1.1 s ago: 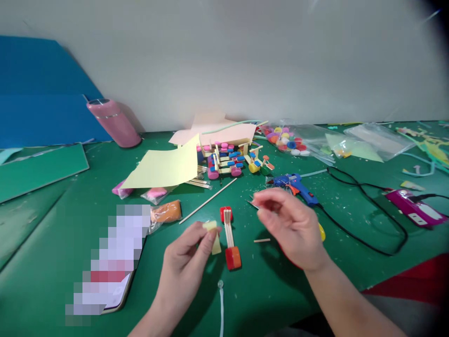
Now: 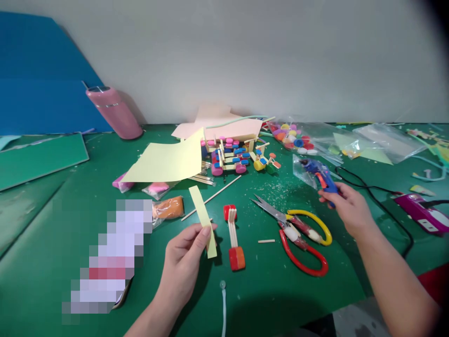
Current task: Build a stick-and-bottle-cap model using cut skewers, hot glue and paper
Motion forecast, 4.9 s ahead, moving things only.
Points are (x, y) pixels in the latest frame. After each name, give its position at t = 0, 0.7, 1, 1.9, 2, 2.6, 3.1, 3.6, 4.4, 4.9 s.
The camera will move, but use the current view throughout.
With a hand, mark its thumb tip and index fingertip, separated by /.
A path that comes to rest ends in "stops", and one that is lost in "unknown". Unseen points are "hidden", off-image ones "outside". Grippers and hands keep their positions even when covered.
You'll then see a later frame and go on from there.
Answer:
yellow paper strip: (204, 220) (278, 226) (291, 183) (281, 175) (278, 178) (238, 253) (259, 320) (258, 300) (257, 294) (258, 295)
blue hot glue gun: (320, 174) (310, 182) (313, 187) (364, 174) (366, 176) (352, 181) (295, 226) (282, 234) (281, 233) (277, 232)
small clear plastic bag: (306, 171) (285, 185) (292, 189) (284, 191) stops
left hand: (209, 231)/(214, 225) (276, 234)/(290, 248) (288, 201)/(299, 200) (292, 180)/(295, 184) (291, 184)/(295, 190) (242, 263)/(256, 259) (233, 299)/(250, 287) (235, 279)/(249, 269) stops
right hand: (322, 191)/(321, 190) (319, 197)/(313, 203) (323, 199)/(317, 210) (371, 191)/(360, 193) (372, 192)/(361, 194) (351, 206)/(345, 199) (308, 250)/(301, 244) (296, 255)/(280, 227) (296, 254)/(278, 230) (291, 252)/(275, 233)

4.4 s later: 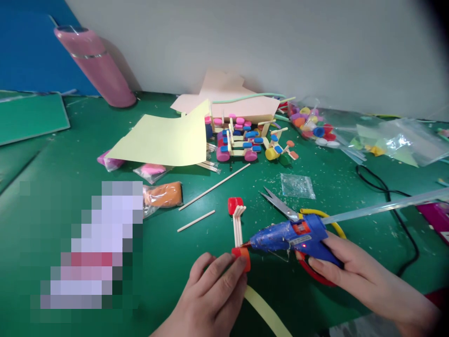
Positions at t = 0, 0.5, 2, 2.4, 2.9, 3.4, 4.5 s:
blue hot glue gun: (295, 236) (290, 235) (295, 232) (290, 232) (293, 233) (286, 218) (289, 227)
right hand: (312, 264)/(292, 233) (307, 261)/(287, 235) (311, 257)/(292, 229) (306, 257)/(289, 233) (307, 257)/(290, 236) (300, 240)/(289, 233) (302, 252)/(288, 232)

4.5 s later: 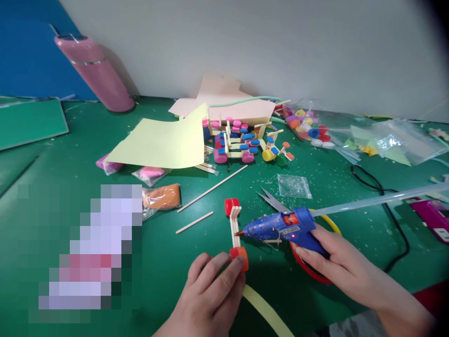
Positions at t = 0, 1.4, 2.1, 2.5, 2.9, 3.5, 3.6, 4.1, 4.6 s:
blue hot glue gun: (286, 227) (286, 224) (294, 228) (295, 235) (290, 224) (290, 218) (290, 222) (290, 220) (302, 230)
right hand: (299, 250)/(285, 231) (299, 245)/(288, 232) (307, 253)/(291, 229) (308, 259)/(291, 235) (304, 246)/(289, 226) (301, 241)/(287, 229) (302, 244)/(288, 228) (302, 244)/(292, 237) (309, 254)/(298, 246)

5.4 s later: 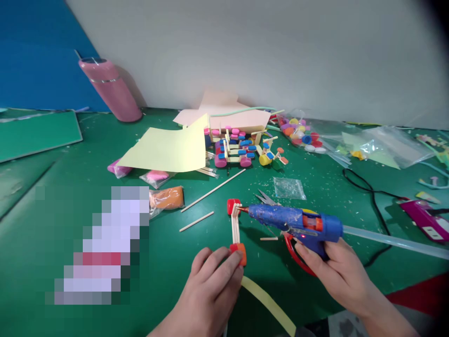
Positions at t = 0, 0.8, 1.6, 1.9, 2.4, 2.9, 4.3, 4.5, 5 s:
blue hot glue gun: (300, 224) (304, 227) (299, 225) (293, 225) (282, 227) (285, 228) (280, 230) (285, 229) (296, 229)
right hand: (299, 249)/(292, 238) (300, 252)/(295, 244) (296, 251)/(291, 239) (294, 248)/(287, 239) (289, 250)/(280, 240) (291, 251)/(282, 231) (289, 250)/(278, 231) (294, 252)/(283, 230) (297, 250)/(288, 227)

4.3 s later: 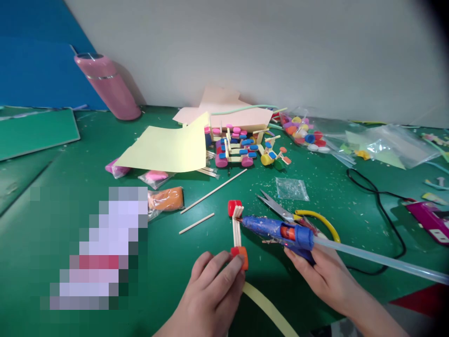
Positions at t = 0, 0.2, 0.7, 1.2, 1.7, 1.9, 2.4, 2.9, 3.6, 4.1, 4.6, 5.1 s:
blue hot glue gun: (283, 233) (288, 232) (301, 233) (284, 233) (303, 234) (309, 235) (293, 233) (285, 233) (304, 233) (290, 232) (304, 231) (306, 230)
right hand: (293, 254)/(281, 234) (297, 256)/(287, 234) (302, 255)/(292, 231) (294, 256)/(284, 231) (303, 256)/(293, 232) (304, 256)/(295, 233) (296, 254)/(286, 233) (294, 253)/(283, 236) (304, 256)/(296, 231) (297, 253)/(287, 233) (306, 253)/(296, 239) (305, 251)/(295, 238)

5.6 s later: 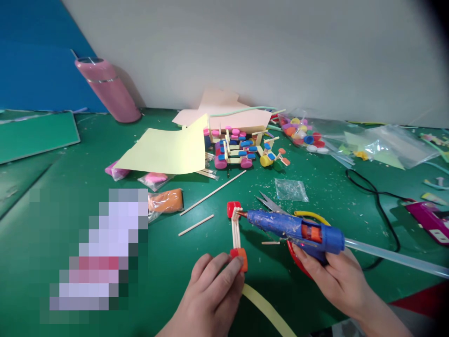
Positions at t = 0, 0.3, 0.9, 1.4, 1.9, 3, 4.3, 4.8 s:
yellow paper strip: (269, 309) (270, 309) (269, 309) (269, 309) (270, 309) (224, 235) (238, 230) (237, 230)
blue hot glue gun: (301, 231) (306, 231) (304, 231) (307, 232) (312, 228) (307, 190) stops
left hand: (235, 285)/(248, 274) (235, 285)/(249, 273) (235, 285)/(249, 275) (235, 286)/(249, 274) (234, 286)/(250, 274) (231, 248)/(237, 265) (231, 252)/(235, 247) (237, 257)/(241, 248)
right hand: (299, 254)/(292, 243) (302, 253)/(295, 243) (299, 254)/(293, 243) (303, 253)/(296, 243) (307, 252)/(301, 246) (313, 207)/(309, 199) (244, 219)/(240, 222) (242, 221)/(241, 226)

